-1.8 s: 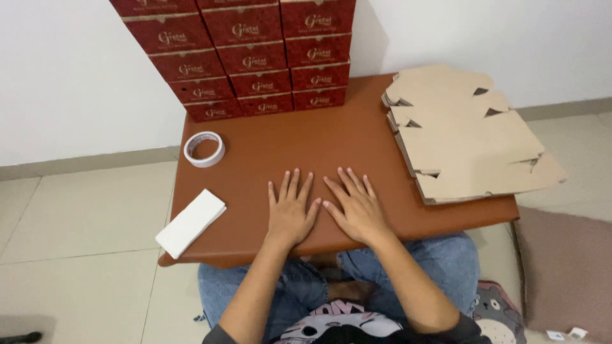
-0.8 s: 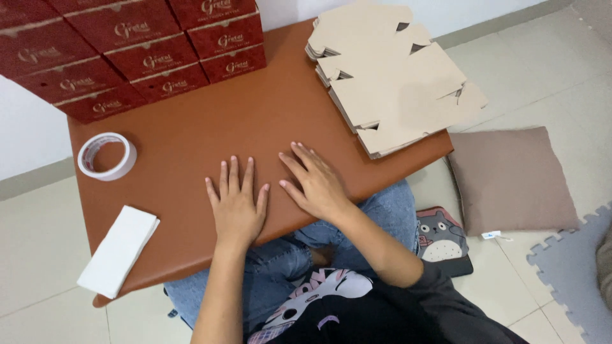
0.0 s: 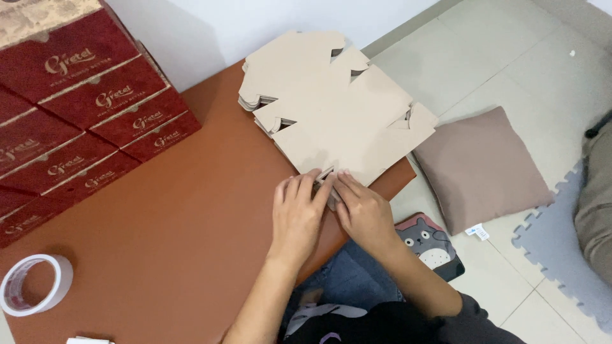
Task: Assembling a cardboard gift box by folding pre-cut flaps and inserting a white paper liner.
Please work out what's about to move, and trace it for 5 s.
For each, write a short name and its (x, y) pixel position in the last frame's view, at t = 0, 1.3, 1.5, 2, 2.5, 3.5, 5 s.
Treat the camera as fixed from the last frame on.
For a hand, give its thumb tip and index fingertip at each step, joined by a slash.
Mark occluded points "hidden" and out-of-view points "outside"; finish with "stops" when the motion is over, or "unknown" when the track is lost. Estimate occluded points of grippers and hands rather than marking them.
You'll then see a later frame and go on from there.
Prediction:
red and tan cardboard gift box blank: (337, 113) (224, 227) (230, 225) (224, 230) (224, 230) (235, 259) (230, 224)
left hand: (327, 195)/(336, 177) outside (195, 313)/(190, 317) (252, 317)/(228, 281) (227, 322)/(198, 289) outside (222, 270)/(161, 252)
right hand: (338, 197)/(334, 179) (275, 291)/(271, 284) (259, 272)/(254, 251) (236, 336)/(235, 279) (265, 302)/(262, 252) (305, 260)/(296, 255) (240, 242)/(237, 205)

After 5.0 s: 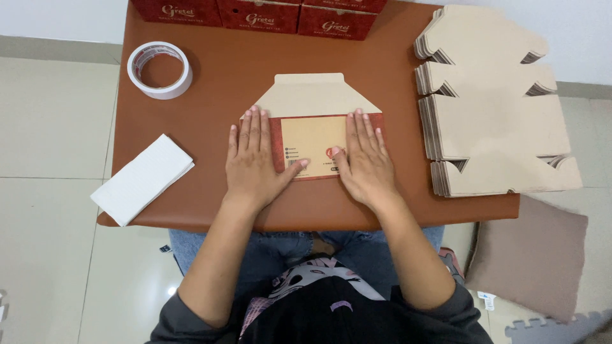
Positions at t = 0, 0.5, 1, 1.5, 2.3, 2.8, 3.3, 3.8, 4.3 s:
red and tan cardboard gift box blank: (312, 132) (313, 151) (329, 154) (318, 160) (316, 137) (319, 138) (319, 137) (321, 136) (324, 133)
left hand: (308, 164)/(264, 114) (273, 153)/(250, 98) (249, 166)/(281, 144) (266, 189)/(280, 165) (306, 139)/(315, 108) (293, 122)/(292, 80) (297, 117)/(302, 91) (300, 116)/(299, 91) (301, 115)/(296, 86)
right hand: (336, 151)/(350, 118) (358, 143)/(367, 103) (398, 154)/(385, 146) (378, 183)/(354, 165) (319, 142)/(322, 114) (345, 124)/(349, 103) (348, 110)/(342, 99) (338, 117)/(332, 92) (362, 123)/(363, 96)

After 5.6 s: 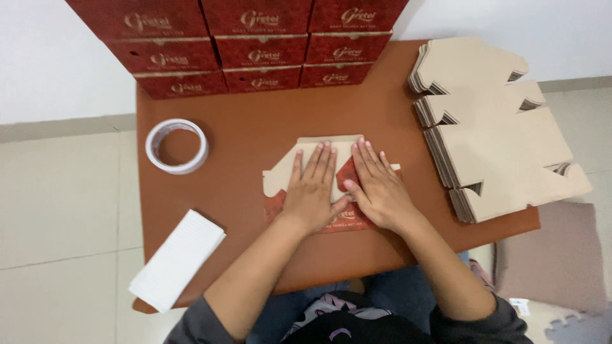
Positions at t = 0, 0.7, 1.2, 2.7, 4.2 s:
red and tan cardboard gift box blank: (334, 183) (333, 184) (339, 184) (335, 201) (338, 206)
left hand: (351, 200)/(333, 152) (314, 201)/(271, 167) (313, 200)/(301, 165) (293, 192)/(281, 140) (311, 218)/(315, 199)
right hand: (347, 183)/(354, 149) (348, 216)/(349, 180) (348, 211)/(362, 174) (377, 179)/(392, 140) (370, 205)/(354, 181)

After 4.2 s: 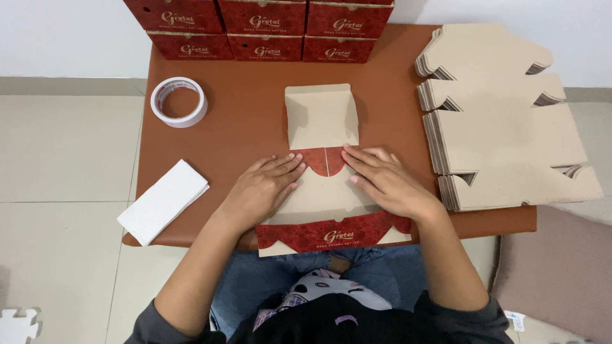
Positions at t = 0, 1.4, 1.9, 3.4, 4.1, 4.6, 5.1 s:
red and tan cardboard gift box blank: (325, 177) (327, 176) (330, 176) (335, 172) (333, 170) (337, 166) (338, 159)
left hand: (296, 184)/(304, 169) (311, 235)/(310, 195) (305, 229)/(312, 195) (316, 234)/(287, 192) (329, 201)/(312, 155) (299, 209)/(310, 175) (345, 231)/(348, 203)
right hand: (356, 179)/(344, 156) (392, 260)/(383, 252) (389, 210)/(412, 174) (349, 242)/(359, 200) (348, 242)/(358, 201) (388, 207)/(403, 175) (412, 240)/(443, 215)

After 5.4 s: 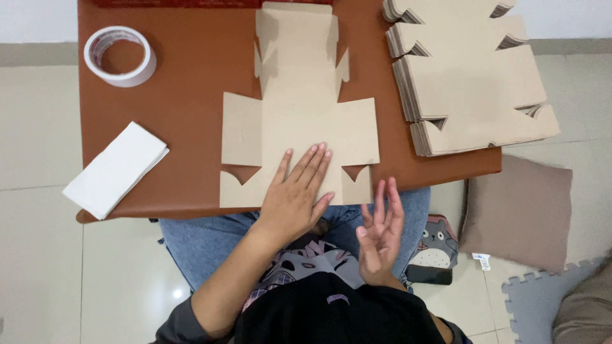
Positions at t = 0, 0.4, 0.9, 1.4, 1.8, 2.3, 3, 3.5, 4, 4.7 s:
red and tan cardboard gift box blank: (299, 115) (304, 111) (304, 106) (302, 106) (300, 103) (302, 103) (302, 102) (301, 107) (302, 108) (308, 98)
left hand: (333, 194)/(325, 150) (329, 209)/(312, 153) (317, 204)/(306, 157) (281, 224)/(233, 192) (277, 218)/(251, 182) (301, 216)/(287, 178) (301, 202)/(304, 163) (259, 186)/(240, 176) (279, 213)/(260, 170) (259, 165)/(237, 118)
right hand: (359, 231)/(394, 189) (321, 229)/(332, 190) (318, 212)/(321, 177) (339, 200)/(322, 178) (336, 201)/(322, 179) (334, 202)/(321, 179) (336, 200)/(315, 172) (342, 208)/(374, 175) (341, 213)/(363, 170) (369, 162)/(379, 150)

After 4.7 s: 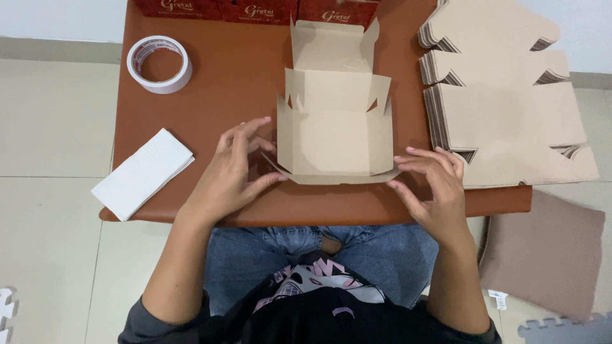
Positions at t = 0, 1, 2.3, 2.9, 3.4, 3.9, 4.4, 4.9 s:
red and tan cardboard gift box blank: (332, 115) (330, 122) (316, 115) (300, 122) (301, 127) (288, 123) (292, 133) (299, 126)
left hand: (279, 176)/(262, 130) (327, 178)/(325, 175) (348, 175)/(343, 175) (274, 172)/(286, 181) (227, 138)/(251, 134) (307, 225)/(314, 218) (277, 212)/(273, 214) (269, 193)/(270, 188)
right hand: (387, 180)/(397, 169) (379, 200)/(381, 201) (377, 191)/(377, 167) (397, 168)/(399, 147) (365, 213)/(356, 211) (347, 180)/(338, 169) (311, 188)/(312, 182) (304, 177)/(299, 183)

